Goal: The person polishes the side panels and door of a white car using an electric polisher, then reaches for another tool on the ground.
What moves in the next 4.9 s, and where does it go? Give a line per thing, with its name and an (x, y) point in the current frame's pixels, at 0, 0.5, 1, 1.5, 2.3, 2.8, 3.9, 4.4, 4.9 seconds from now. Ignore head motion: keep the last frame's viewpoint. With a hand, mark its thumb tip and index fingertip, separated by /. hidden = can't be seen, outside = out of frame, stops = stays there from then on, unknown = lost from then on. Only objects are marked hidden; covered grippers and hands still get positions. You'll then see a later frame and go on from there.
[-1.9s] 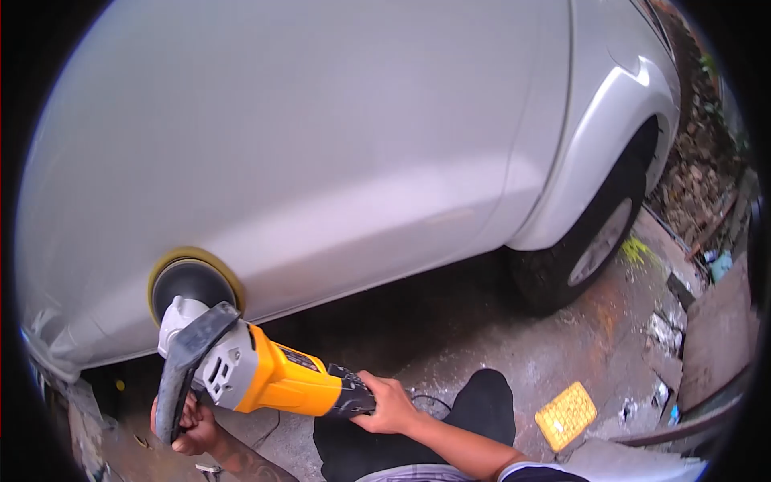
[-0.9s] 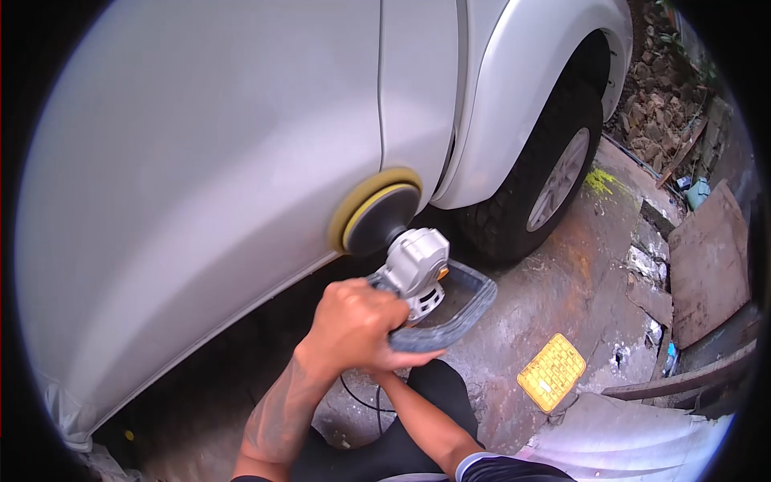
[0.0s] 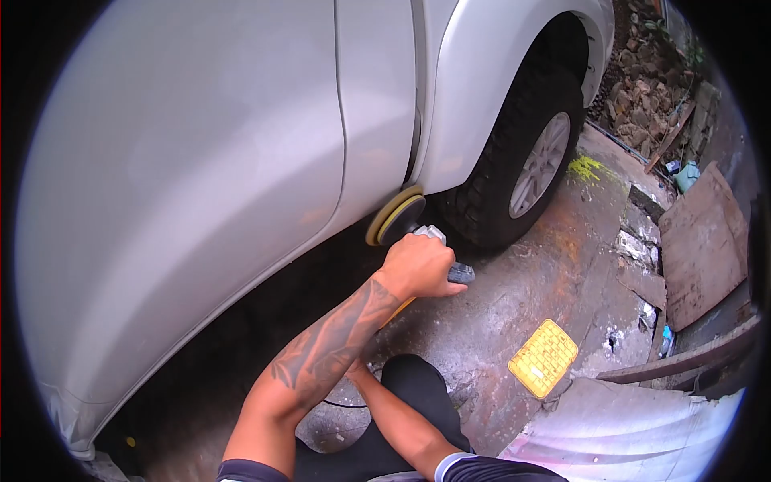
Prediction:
yellow and grey electric polisher: (422, 235) (433, 231) (418, 237) (408, 233) (380, 258) (359, 278) (399, 248) (365, 268) (410, 237)
left hand: (457, 289)/(434, 269) (481, 285)/(464, 263) (465, 285)/(450, 268) (448, 303)/(418, 284) (415, 324)/(383, 313) (401, 337)/(371, 329) (443, 313)/(410, 302) (411, 343)/(371, 334) (448, 306)/(412, 293)
right hand: (336, 343)/(334, 328) (353, 333)/(342, 324) (353, 347)/(338, 342) (339, 351)/(332, 344) (316, 366)/(310, 357) (310, 369)/(302, 361) (330, 347)/(320, 338) (327, 360)/(320, 348) (351, 348)/(346, 328)

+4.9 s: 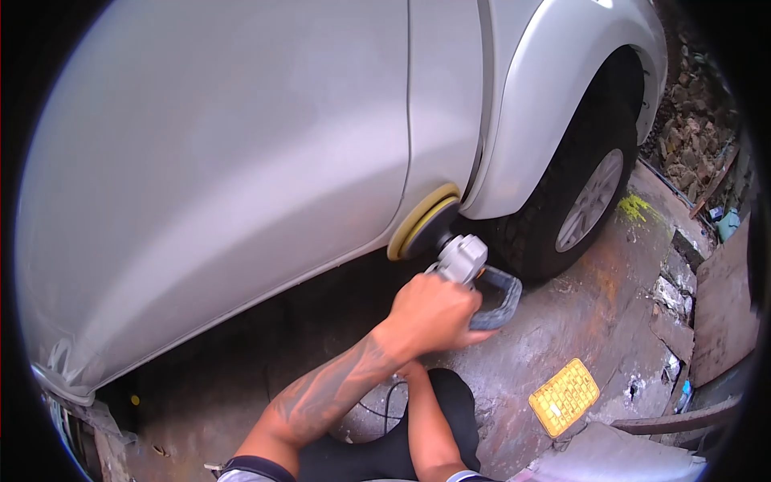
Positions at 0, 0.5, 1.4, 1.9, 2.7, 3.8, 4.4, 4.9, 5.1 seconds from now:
yellow and grey electric polisher: (459, 258) (478, 206) (557, 26) (492, 101) (90, 115) (204, 240) (449, 198) (298, 163) (250, 217)
left hand: (487, 332)/(455, 314) (520, 288)/(464, 285) unknown
right hand: (381, 357)/(380, 337) (461, 333)/(472, 315) (554, 192)/(554, 188) (487, 240)/(490, 230) (256, 306)/(266, 278) (312, 361)/(320, 339) (395, 304)/(404, 298) (328, 350)/(332, 338) (306, 361)/(314, 341)

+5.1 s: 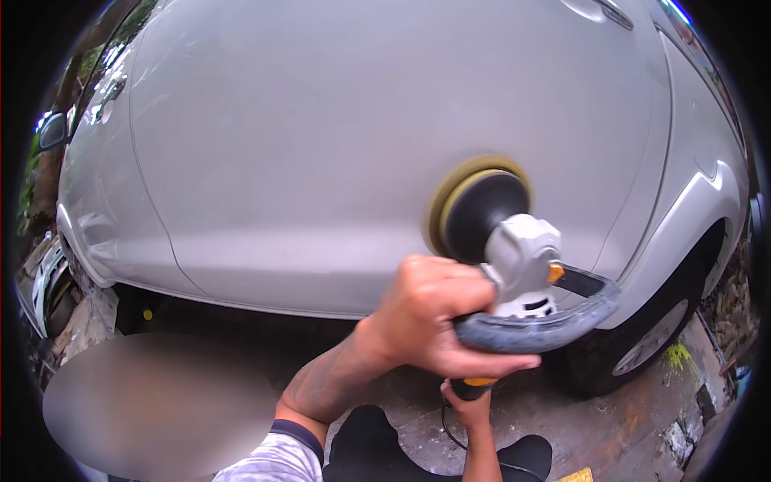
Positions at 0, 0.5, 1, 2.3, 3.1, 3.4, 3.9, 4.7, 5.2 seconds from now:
yellow and grey electric polisher: (520, 265) (374, 337) (535, 336) (409, 368) (421, 372) (438, 372) (468, 367) (507, 351) (524, 342)
left hand: (518, 355)/(466, 324) (326, 424)/(301, 394) (539, 404)/(512, 381) (395, 410)/(376, 411) (411, 410)/(395, 411) (436, 412)/(425, 412) (476, 410)/(469, 409) (529, 395)/(516, 399) (539, 388)/(522, 391)
right hand: (444, 385)/(457, 371) (449, 407)/(454, 392) (478, 412)/(489, 401) (411, 406)/(413, 392) (399, 408)/(400, 393) (398, 419)/(400, 405) (406, 408)/(408, 393) (450, 402)/(449, 386) (469, 407)/(478, 387)

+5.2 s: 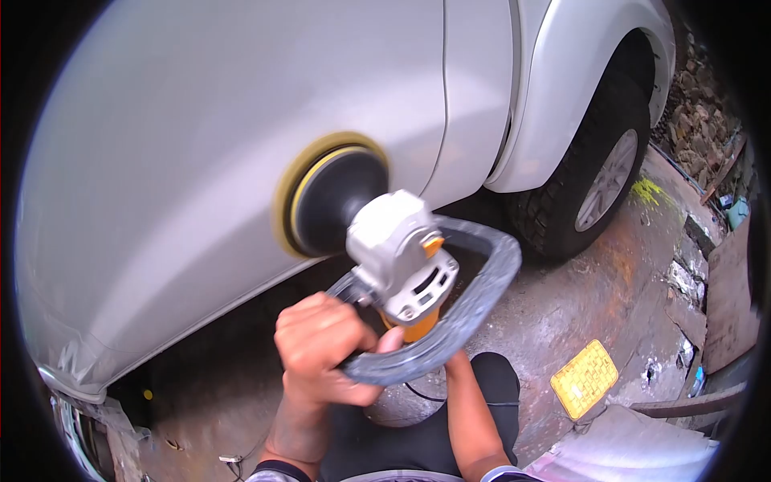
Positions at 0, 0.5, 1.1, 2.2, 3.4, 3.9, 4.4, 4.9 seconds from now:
yellow and grey electric polisher: (400, 253) (377, 302) (402, 288) (299, 283) (322, 336) (347, 322) (356, 312) (336, 320)
left hand: (395, 332)/(357, 349) (374, 355)/(358, 363) (395, 345)/(398, 333) (206, 350)/(204, 373) (316, 377)/(301, 380) (348, 368)/(329, 371) (352, 360)/(333, 363) (331, 365)/(315, 371)
right hand: (397, 343)/(396, 316) (368, 372)/(365, 347) (346, 360)/(346, 342) (347, 385)/(351, 354) (344, 368)/(339, 319) (367, 344)/(358, 294) (367, 335)/(359, 290) (347, 344)/(334, 294)

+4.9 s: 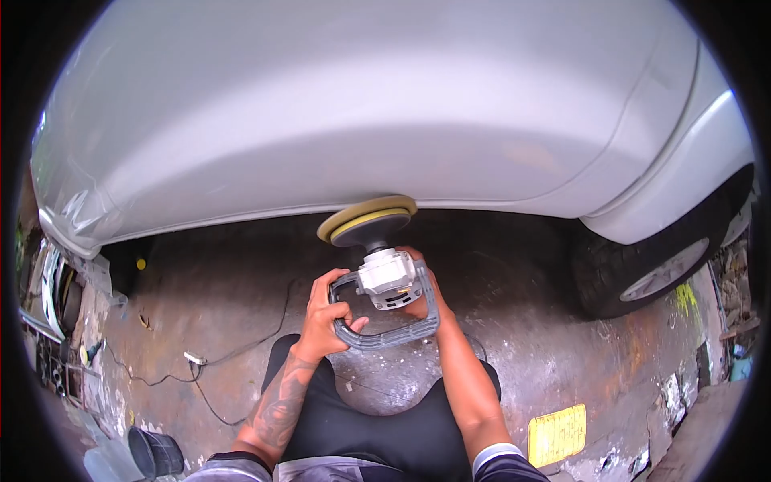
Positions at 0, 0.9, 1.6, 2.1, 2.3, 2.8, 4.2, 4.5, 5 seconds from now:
yellow and grey electric polisher: (389, 277) (425, 278) (400, 281) (493, 276) (520, 274) (460, 274) (383, 275) (328, 278) (423, 268)
left hand: (364, 322)/(345, 322) (403, 324)/(390, 323) (385, 329)/(373, 330) (475, 317)/(463, 311) (507, 316)/(493, 306) (440, 318)/(415, 317) (353, 322)/(336, 325) (304, 327)/(286, 337) (391, 316)/(366, 318)
right hand: (385, 305)/(398, 249) (409, 310)/(423, 261) (392, 316)/(395, 266) (433, 306)/(453, 262) (438, 309)/(455, 265) (419, 317)/(431, 268) (330, 305)/(334, 263) (306, 312)/(303, 271) (354, 318)/(360, 273)

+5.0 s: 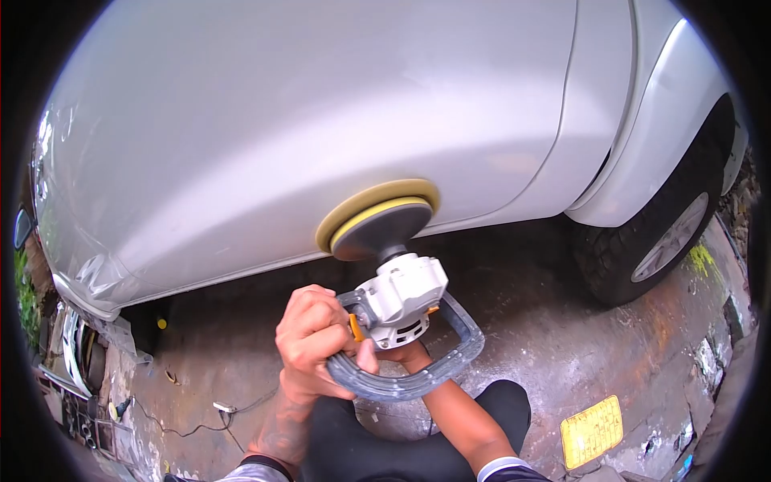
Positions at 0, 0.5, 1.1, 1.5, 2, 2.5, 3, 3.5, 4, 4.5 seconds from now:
yellow and grey electric polisher: (400, 296) (387, 300) (492, 268) (513, 256) (508, 255) (556, 257) (621, 239) (584, 239) (408, 267) (250, 272)
left hand: (365, 345)/(341, 348) (362, 353)/(337, 366) (470, 328)/(440, 340) (493, 320)/(462, 335) (505, 328)/(472, 342) (555, 303)/(538, 311) (629, 267)/(613, 269) (571, 298)/(552, 294) (332, 373)/(290, 358) (156, 376)/(145, 337)
right hand: (353, 351)/(349, 310) (366, 333)/(369, 288) (455, 323)/(465, 271) (473, 338)/(482, 286) (479, 353)/(489, 302) (517, 324)/(527, 272) (566, 318)/(578, 263) (552, 354)/(541, 317) (407, 392)/(398, 366) (309, 387)/(317, 375)

